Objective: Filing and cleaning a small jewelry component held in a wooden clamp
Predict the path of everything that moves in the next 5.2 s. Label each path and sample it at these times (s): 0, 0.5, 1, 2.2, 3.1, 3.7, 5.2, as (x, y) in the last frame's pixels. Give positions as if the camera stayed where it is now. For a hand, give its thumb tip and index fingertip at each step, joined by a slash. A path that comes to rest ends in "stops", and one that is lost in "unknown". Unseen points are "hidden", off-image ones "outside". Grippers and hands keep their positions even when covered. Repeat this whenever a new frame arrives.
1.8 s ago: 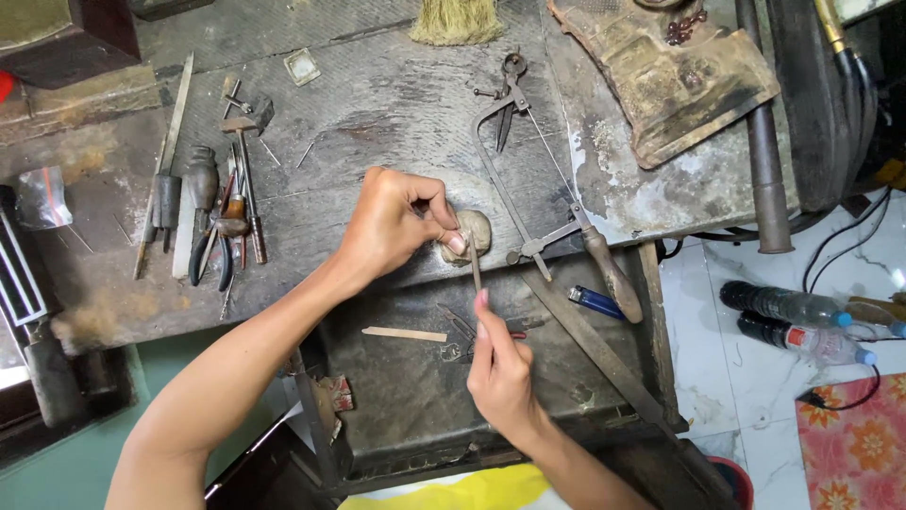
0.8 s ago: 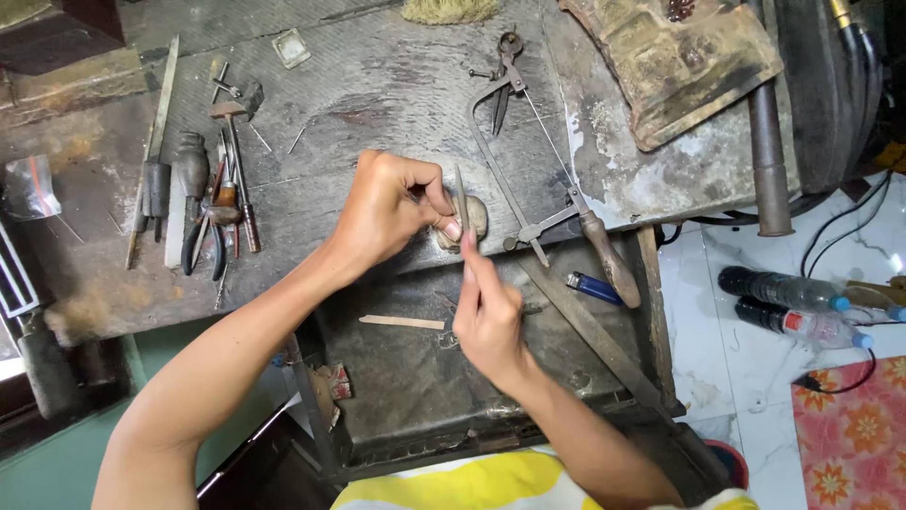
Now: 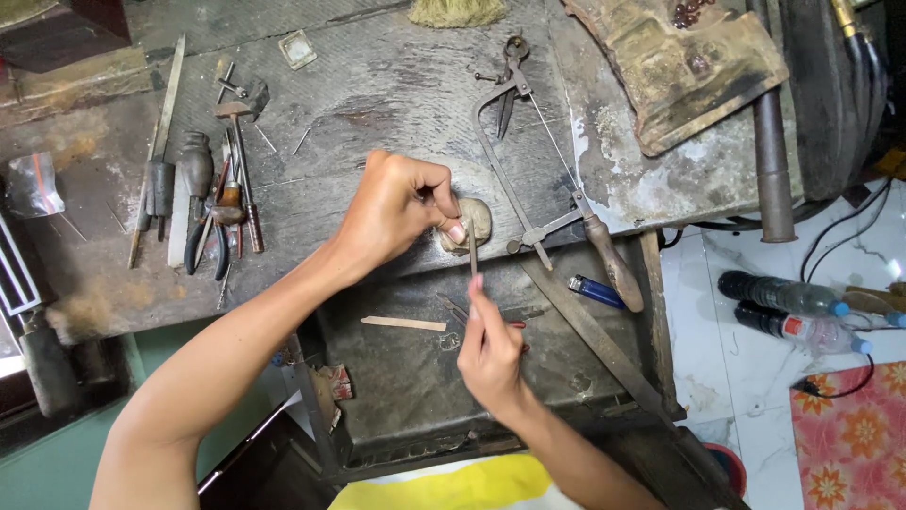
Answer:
small metal file with red handle: (473, 264) (467, 212) (474, 263) (469, 223) (469, 221) (477, 268) (475, 249)
right hand: (474, 314)/(468, 291) (485, 271)/(467, 232) (475, 310)/(467, 277) (477, 279)/(468, 246) (481, 277)/(467, 248) (485, 319)/(473, 290) (485, 301)/(471, 272)

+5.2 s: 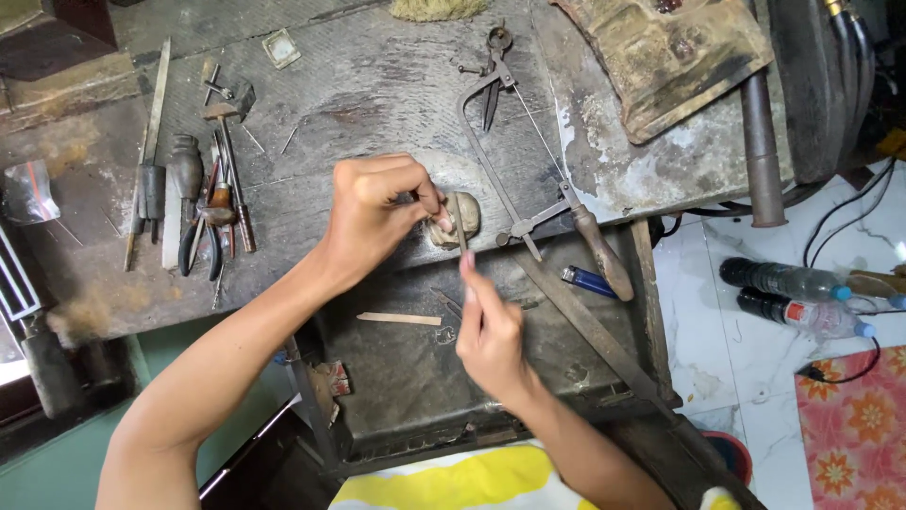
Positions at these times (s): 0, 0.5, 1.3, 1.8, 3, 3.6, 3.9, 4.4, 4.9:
small metal file with red handle: (462, 241) (458, 226) (467, 259) (467, 252) (463, 232) (472, 262) (456, 218) (460, 231) (466, 248)
right hand: (473, 293)/(458, 264) (469, 276)/(456, 248) (477, 311)/(464, 287) (481, 303)/(466, 279) (480, 288)/(462, 257) (484, 319)/(475, 287) (472, 274)/(454, 243) (473, 289)/(453, 256) (475, 302)/(462, 274)

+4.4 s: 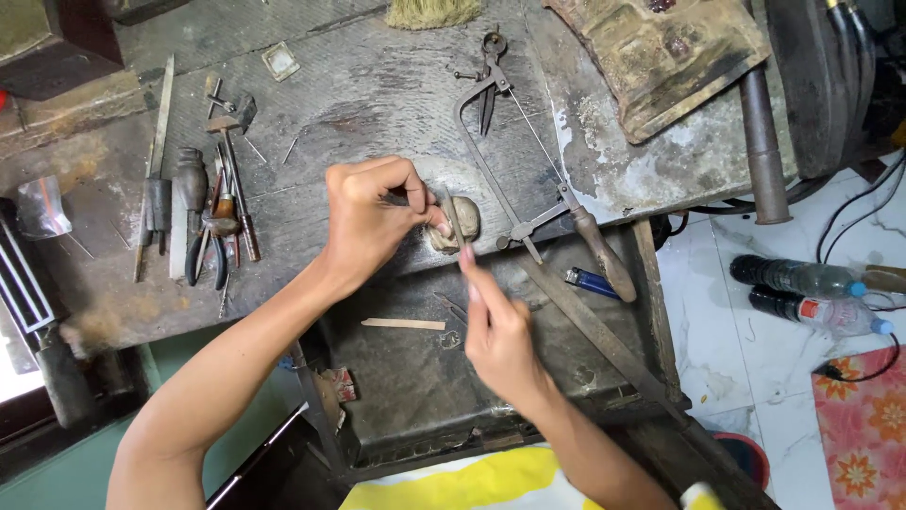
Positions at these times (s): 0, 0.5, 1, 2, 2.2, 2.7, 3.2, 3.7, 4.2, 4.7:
small metal file with red handle: (459, 235) (466, 251) (465, 267) (459, 251) (452, 211) (461, 235) (457, 255) (456, 262) (461, 254) (460, 246)
right hand: (473, 293)/(452, 260) (476, 306)/(462, 277) (476, 321)/(462, 293) (464, 301)/(456, 275) (458, 265)/(450, 235) (462, 285)/(454, 255) (453, 304)/(447, 275) (456, 308)/(449, 282) (465, 302)/(457, 277) (465, 295)/(456, 268)

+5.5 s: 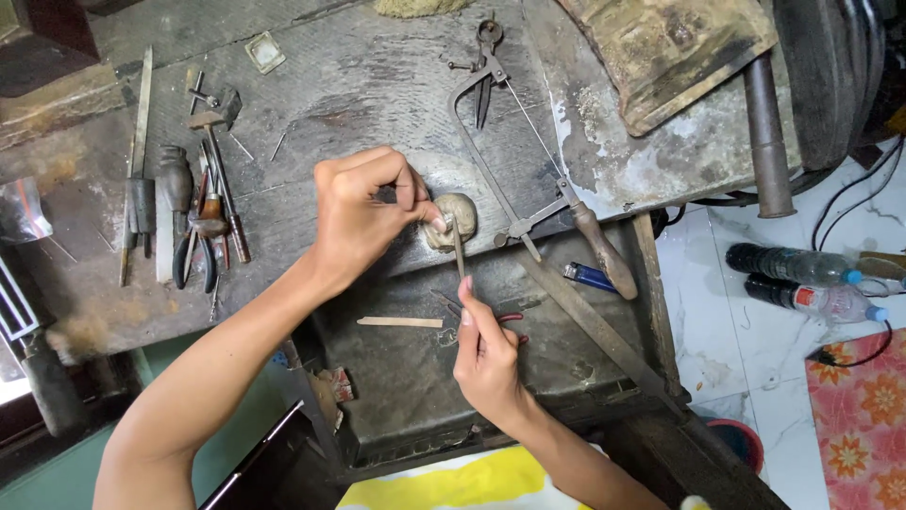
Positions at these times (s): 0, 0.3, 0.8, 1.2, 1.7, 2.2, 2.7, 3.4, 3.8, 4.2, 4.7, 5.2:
small metal file with red handle: (460, 264) (450, 210) (455, 227) (446, 206) (451, 220) (452, 214) (510, 189) (505, 171) (599, 160) (552, 176) stops
silver ring: (446, 220) (443, 219) (444, 218) (441, 219) (442, 220) (444, 223) (439, 262) (415, 326) (410, 334) (416, 336) (407, 334) (415, 321)
left hand: (453, 213)/(408, 211) (452, 212)/(404, 207) (452, 210)/(408, 210) (451, 208)/(407, 209) (450, 208)/(407, 211) (453, 216)/(415, 204) (441, 261)/(434, 255) (426, 337)/(406, 322) (420, 344)/(402, 333) (421, 343)/(408, 328) (413, 336)/(398, 316) (411, 324)/(407, 304)
right hand: (468, 316)/(456, 290) (462, 271)/(451, 236) (466, 288)/(454, 251) (461, 264)/(446, 228) (464, 280)/(449, 244) (478, 269)/(470, 224) (528, 213)/(521, 192) (523, 192)/(520, 185) (613, 170)/(608, 163) (593, 213)/(589, 210) (485, 304)/(479, 296) (491, 161)/(482, 130)

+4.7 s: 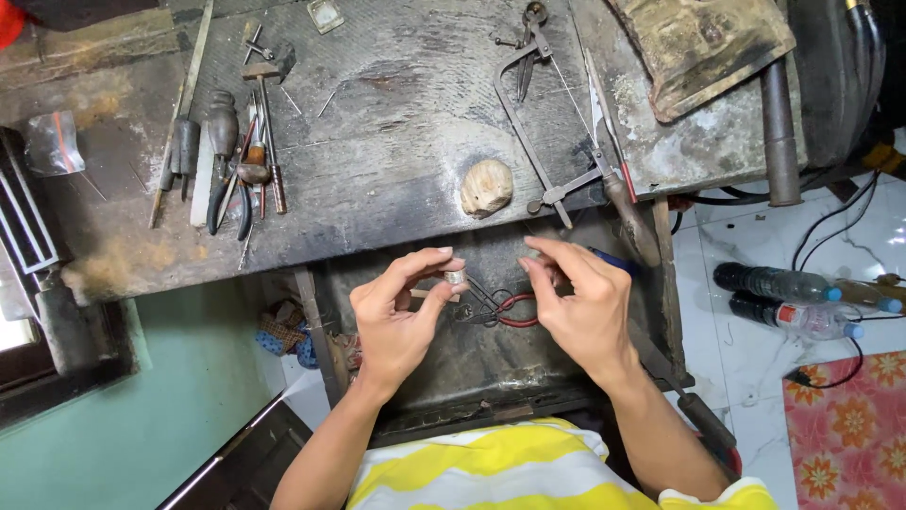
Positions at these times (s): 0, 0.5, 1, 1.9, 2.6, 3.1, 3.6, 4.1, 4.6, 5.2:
small metal file with red handle: (610, 127) (610, 127) (610, 127) (610, 127) (610, 127) (610, 127) (613, 127) (578, 159) (565, 242) (444, 123)
silver ring: (456, 276) (452, 276) (447, 283) (456, 280) (463, 276) (453, 269) (499, 219) (514, 181) (433, 162) (386, 239)
short wide bristle brush: outside outside (488, 2) (505, 37) (516, 266) (506, 316) (511, 298) (511, 298) (511, 298) (491, 285)
left hand: (460, 280)/(450, 257) (448, 279)/(447, 257) (451, 284)/(442, 258) (449, 284)/(445, 255) (460, 281)/(448, 265) (464, 283)/(451, 259) (513, 231)/(498, 222) (521, 199)/(518, 155) (445, 169)/(433, 151) (397, 251)/(383, 242)
right hand: (529, 256)/(526, 245) (560, 107)/(556, 76) (490, 34)/(492, 1) (483, 59)/(498, 19) (519, 274)/(537, 262) (503, 329)/(512, 283) (626, 147)/(634, 130) (608, 203)/(592, 184) (529, 287)/(549, 285) (498, 310)/(518, 285)

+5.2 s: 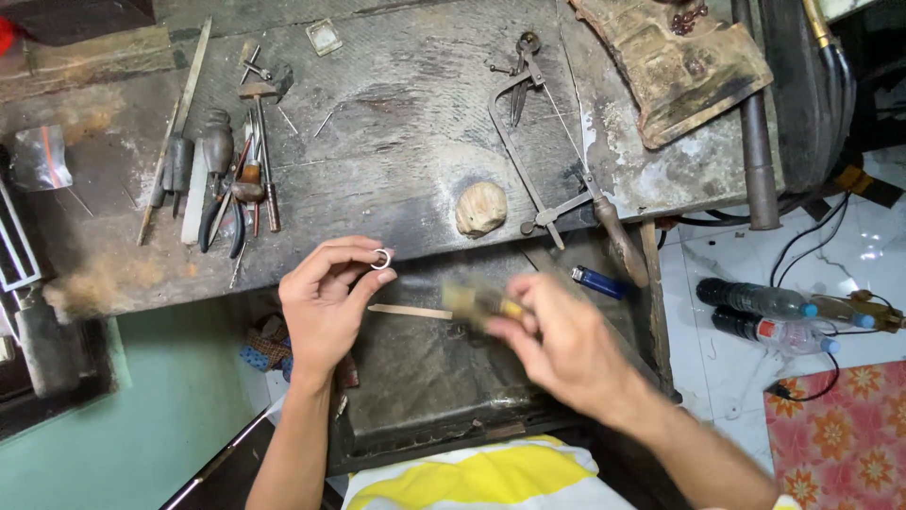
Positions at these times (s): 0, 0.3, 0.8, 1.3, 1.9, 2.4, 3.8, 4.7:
small metal file with red handle: (442, 149) (367, 73) (335, 181) (353, 249) hidden hidden hidden (616, 222)
silver ring: (381, 259) (419, 294) (372, 290) (326, 262) (271, 228) hidden hidden (512, 195)
short wide bristle brush: (484, 305) (401, 69) (420, 163) (408, 217) (382, 153) (405, 234) (472, 320) (522, 331)
left hand: (392, 271)/(379, 262) (425, 304)/(419, 300) (384, 298)/(372, 291) (343, 285)/(350, 270) (276, 240)/(301, 207) (391, 320)/(394, 309) (441, 308)/(471, 296) (516, 209)/(506, 188)
right hand: (492, 329)/(511, 306) (462, 96)/(436, 101) (401, 201)/(396, 198) (426, 249)/(411, 244) (381, 174)/(380, 177) (421, 265)/(387, 238) (498, 315)/(487, 295) (599, 229)/(642, 259)

